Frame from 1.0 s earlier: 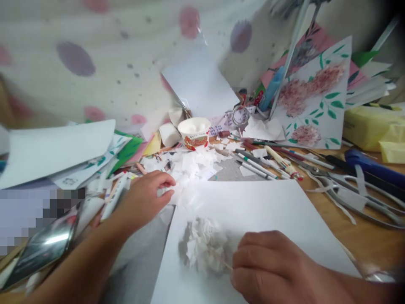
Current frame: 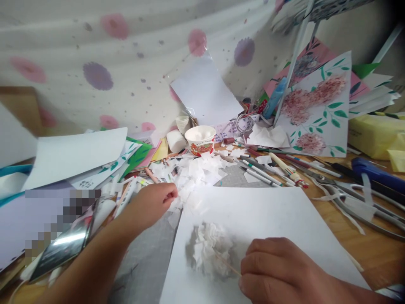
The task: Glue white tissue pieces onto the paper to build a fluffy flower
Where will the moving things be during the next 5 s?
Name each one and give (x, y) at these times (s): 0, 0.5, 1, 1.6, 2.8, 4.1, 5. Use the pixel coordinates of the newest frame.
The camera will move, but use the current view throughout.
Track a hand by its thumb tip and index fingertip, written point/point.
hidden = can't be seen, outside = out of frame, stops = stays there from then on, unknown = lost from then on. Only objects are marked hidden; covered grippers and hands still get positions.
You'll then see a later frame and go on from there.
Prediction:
flat wooden craft stick: (235, 271) (235, 269) (273, 298) outside outside hidden outside
left hand: (171, 198)/(174, 201) (174, 190)/(177, 188) (186, 194)/(185, 200) (208, 238)/(208, 252) (203, 238)/(208, 253) (191, 165)/(193, 168) (215, 234)/(218, 239)
right hand: outside/(245, 299) outside/(243, 299) (262, 300)/(243, 302) (278, 296)/(256, 300) (261, 300)/outside (228, 301)/(247, 301) outside

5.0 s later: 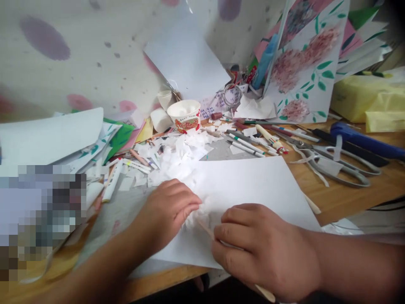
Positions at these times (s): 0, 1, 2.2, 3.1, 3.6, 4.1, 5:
flat wooden craft stick: (234, 259) (224, 219) (227, 191) (224, 165) (220, 168) (233, 183) (230, 193)
small white tissue piece: hidden hidden hidden (194, 174) (191, 176) (198, 198) hidden
left hand: (195, 201)/(199, 205) (190, 214)/(193, 213) (189, 217)/(197, 217) (186, 181)/(189, 175) (184, 176)/(192, 180) (196, 200)/(193, 206) (194, 208)/(190, 207)
right hand: (220, 265)/(217, 256) (212, 216)/(205, 225) (219, 195)/(218, 199) (214, 165)/(217, 169) (212, 168)/(212, 171) (226, 183)/(226, 188) (218, 197)/(218, 205)

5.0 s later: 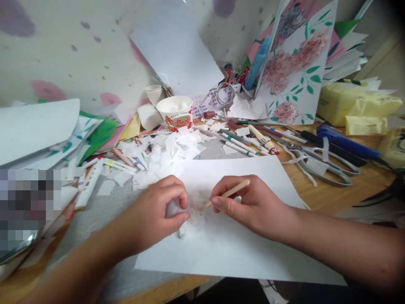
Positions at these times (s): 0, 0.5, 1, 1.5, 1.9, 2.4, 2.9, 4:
flat wooden craft stick: (225, 195) (215, 187) (236, 183) (235, 192) (231, 195) (218, 196) (238, 183) (249, 194)
left hand: (185, 212)/(182, 212) (179, 220)/(185, 207) (173, 200)/(176, 197) (173, 221)/(195, 223) (171, 220)/(186, 230) (173, 217)/(185, 224) (176, 214)/(187, 221) (187, 201)/(191, 206)
right hand: (212, 200)/(213, 208) (203, 192)/(210, 205) (225, 182)/(228, 193) (226, 194)/(229, 201) (217, 195)/(222, 204) (202, 203)/(205, 216) (227, 177)/(231, 199) (237, 192)/(237, 212)

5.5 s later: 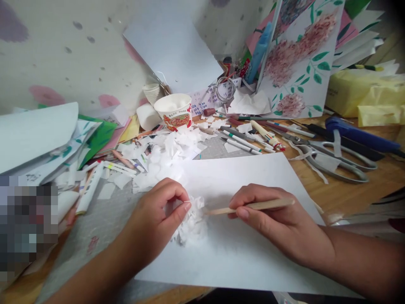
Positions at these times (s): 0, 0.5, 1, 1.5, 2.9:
flat wooden craft stick: (249, 208) (250, 240) (270, 200) (240, 210) (236, 204)
left hand: (185, 200)/(184, 209) (188, 208)/(192, 214) (189, 217)/(194, 228) (187, 218)/(193, 229) (185, 226)/(194, 222)
right hand: (236, 205)/(234, 215) (240, 247)/(228, 253) (251, 204)/(249, 210) (229, 212)/(229, 224) (222, 208)/(227, 220)

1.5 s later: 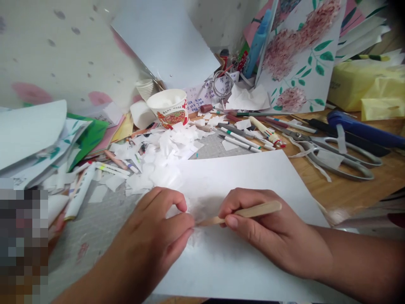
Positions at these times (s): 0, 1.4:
left hand: (183, 223)/(189, 235) (180, 231)/(190, 226)
right hand: (227, 217)/(226, 230) (219, 213)/(224, 226)

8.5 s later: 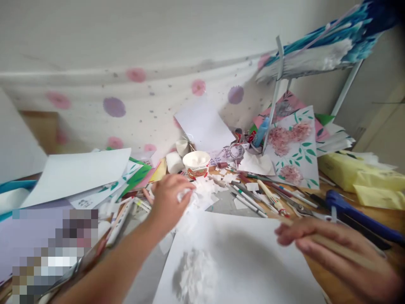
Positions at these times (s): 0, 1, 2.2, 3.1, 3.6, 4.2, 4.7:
flat wooden craft stick: (329, 245) (306, 289) (258, 286) (249, 277) (250, 285) (250, 282) (250, 281)
right hand: (297, 241)/(288, 238) (289, 266)/(266, 262) (239, 284)/(243, 291) (230, 275)/(238, 286) (232, 278)/(237, 291) (230, 274)/(233, 288) (234, 282)/(237, 294)

